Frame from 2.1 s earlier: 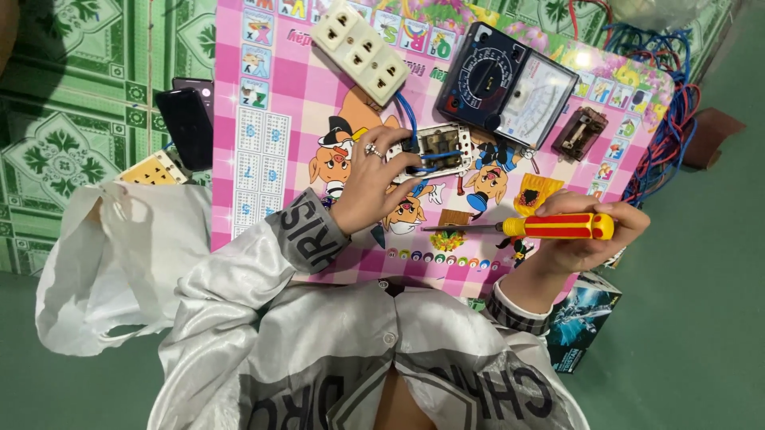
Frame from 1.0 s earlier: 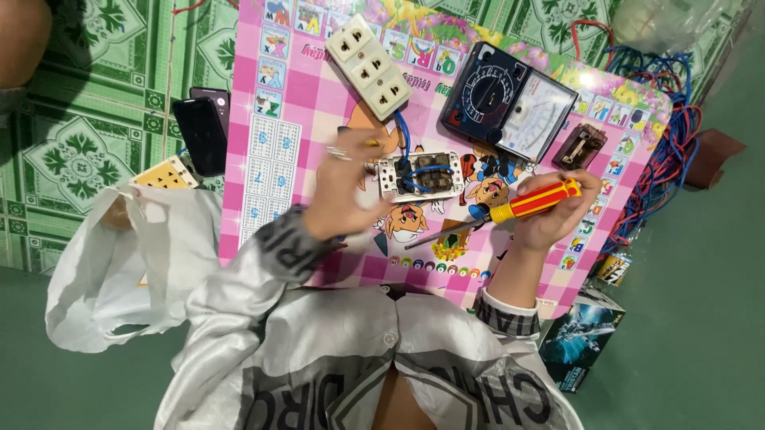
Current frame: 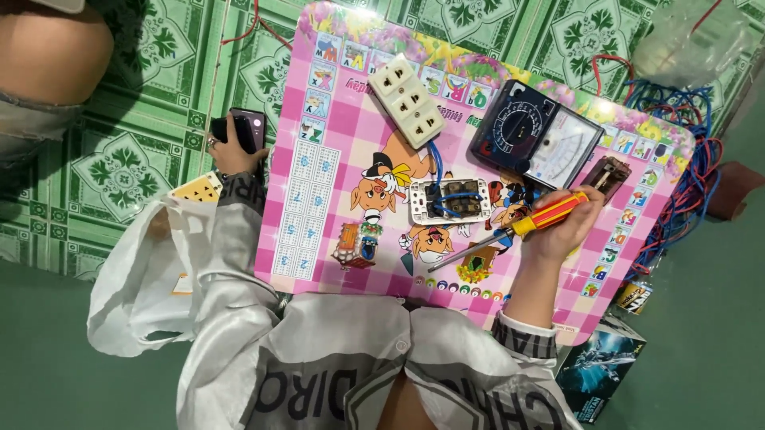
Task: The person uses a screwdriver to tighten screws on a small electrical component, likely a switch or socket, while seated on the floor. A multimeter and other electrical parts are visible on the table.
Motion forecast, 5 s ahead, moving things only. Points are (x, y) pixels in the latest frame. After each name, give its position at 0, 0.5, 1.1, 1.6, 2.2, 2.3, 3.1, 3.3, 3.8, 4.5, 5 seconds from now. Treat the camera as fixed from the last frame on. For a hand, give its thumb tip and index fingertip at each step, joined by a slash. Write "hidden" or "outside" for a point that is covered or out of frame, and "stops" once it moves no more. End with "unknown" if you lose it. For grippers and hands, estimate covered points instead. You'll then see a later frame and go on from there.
red and yellow screwdriver: (528, 223) (534, 226) (533, 224) (527, 221) (524, 221) (525, 221) (522, 223) (528, 224) (552, 267) (562, 265) (637, 308)
black smartphone: (232, 131) (198, 115) (190, 123) stops
smartphone with purple call screen: (252, 129) (252, 129) (244, 133) (241, 135) (241, 134) (240, 136) (243, 139) (244, 139) (250, 147) stops
left hand: (267, 149)/(225, 111) (226, 118)/(194, 96) (261, 148)/(223, 125) (262, 164)/(220, 145) (259, 166)/(216, 143) (259, 164)/(216, 145) (264, 167)/(220, 149) (260, 162)/(218, 144) (385, 239)/(398, 198) (428, 205)/(431, 196) (428, 222)/(443, 215)
right hand: (597, 208)/(580, 192) (603, 210)/(587, 195) (600, 208)/(584, 193) (588, 200)/(572, 192) (591, 202)/(574, 189) (591, 202)/(574, 189) (590, 198)/(575, 187) (579, 208)/(581, 190) (583, 264)/(618, 262) (546, 269)/(605, 272) (662, 339)/(761, 346)

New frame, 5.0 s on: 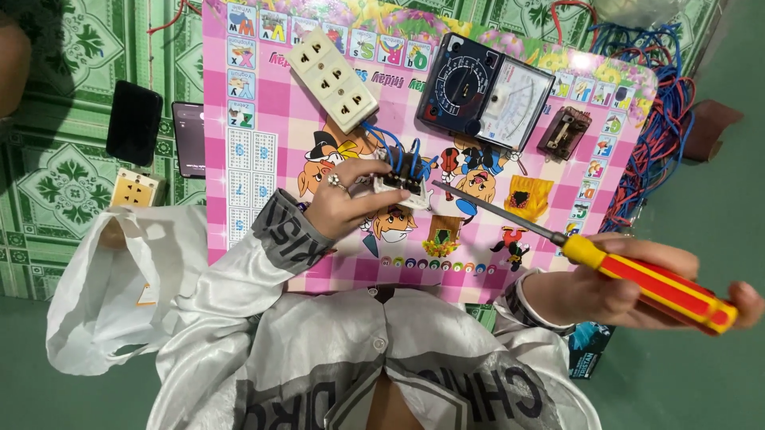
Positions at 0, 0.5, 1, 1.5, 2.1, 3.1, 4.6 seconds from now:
red and yellow screwdriver: (604, 260) (642, 346) (595, 291) (617, 250) (606, 232) (569, 250) (569, 254)
left hand: (389, 197)/(401, 188) (393, 192)/(384, 166) (383, 184)/(389, 177) (391, 184)/(393, 177) stops
right hand: (629, 289)/(732, 284) (713, 421)/(696, 366) (617, 316)/(628, 281) (658, 251)/outside (630, 216)/outside (555, 226)/(570, 227) (561, 265)/(647, 276)

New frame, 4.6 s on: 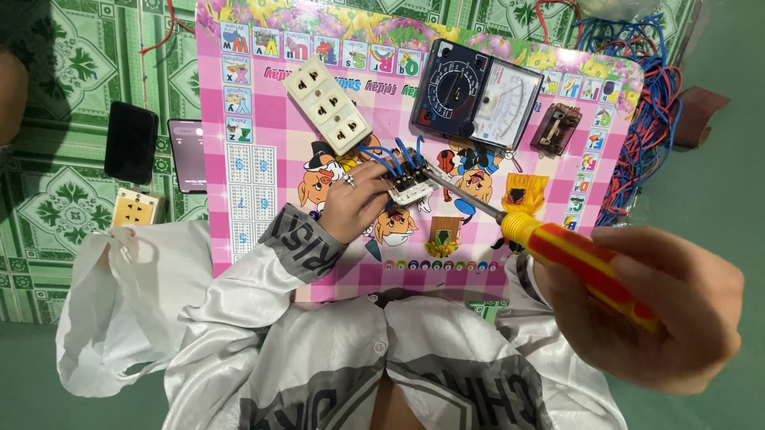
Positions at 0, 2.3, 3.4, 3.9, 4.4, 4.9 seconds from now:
red and yellow screwdriver: (556, 248) (565, 251) (559, 254) (549, 269) (468, 187) (440, 178)
right hand: (550, 259)/(630, 265) (601, 285)/(605, 246) (562, 263)/(640, 297) (512, 282)/(514, 245) (445, 197)/(454, 176) (441, 191)/(438, 172)

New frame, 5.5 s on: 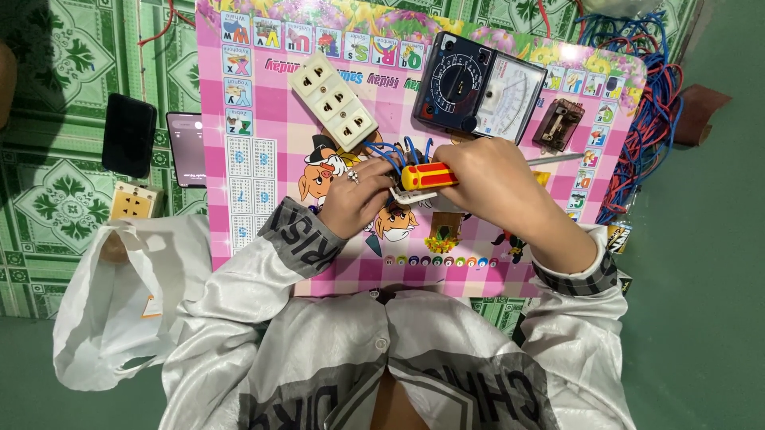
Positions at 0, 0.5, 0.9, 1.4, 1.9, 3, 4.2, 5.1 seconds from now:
red and yellow screwdriver: (442, 174) (433, 181) (436, 179) (435, 177) (495, 66) (483, 149) (588, 209) (564, 261)
open white socket with blue wires: (410, 193) (409, 195) (413, 196) (411, 191) (421, 182) (421, 186) (418, 188) (413, 188)
right hand: (444, 187)/(440, 168) (452, 191)/(437, 169) (448, 190)/(434, 169) (456, 190)/(440, 167) (473, 80)/(489, 79) (456, 165)/(461, 146) (638, 245)/(634, 194) (545, 259)/(642, 259)

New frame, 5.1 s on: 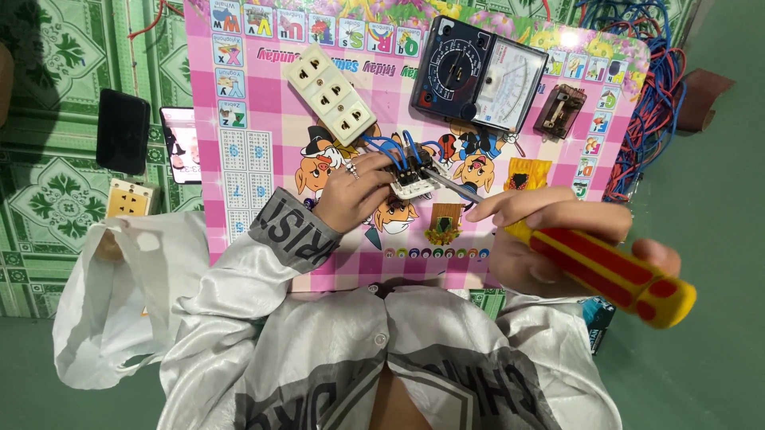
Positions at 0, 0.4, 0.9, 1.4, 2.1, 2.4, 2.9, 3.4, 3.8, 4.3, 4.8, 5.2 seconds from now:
red and yellow screwdriver: (568, 253) (547, 261) (534, 257) (540, 241) (539, 230) (535, 238) (537, 249) (544, 242) (549, 241) (540, 255) (537, 247) (548, 247)
right hand: (549, 252)/(649, 251) (492, 255)/(585, 251) (508, 254)/(594, 308) (542, 275)/(585, 247) (563, 268)/(591, 261) (533, 260)/(556, 259) (551, 279)/(587, 291) (537, 278)/(587, 288) (552, 264)/(601, 292) (538, 289)/(582, 285) (530, 289)/(601, 276) (560, 273)/(582, 282)

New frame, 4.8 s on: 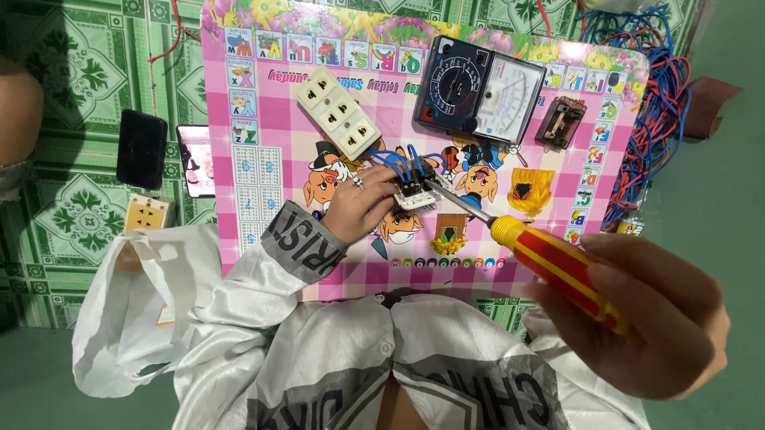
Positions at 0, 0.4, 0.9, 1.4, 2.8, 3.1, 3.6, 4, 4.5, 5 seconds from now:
red and yellow screwdriver: (535, 251) (546, 251) (548, 248) (547, 248) (536, 253) (540, 257) (537, 250) (524, 254) (519, 283) (640, 306)
right hand: (531, 293)/(597, 278) (559, 277)/(579, 284) (538, 283)/(582, 281) (560, 276)/(577, 289) (519, 278)/(581, 265) (525, 277)/(599, 275) (532, 273)/(621, 264) (515, 279)/(556, 265) (511, 314)/(513, 272) (578, 305)/(617, 288)

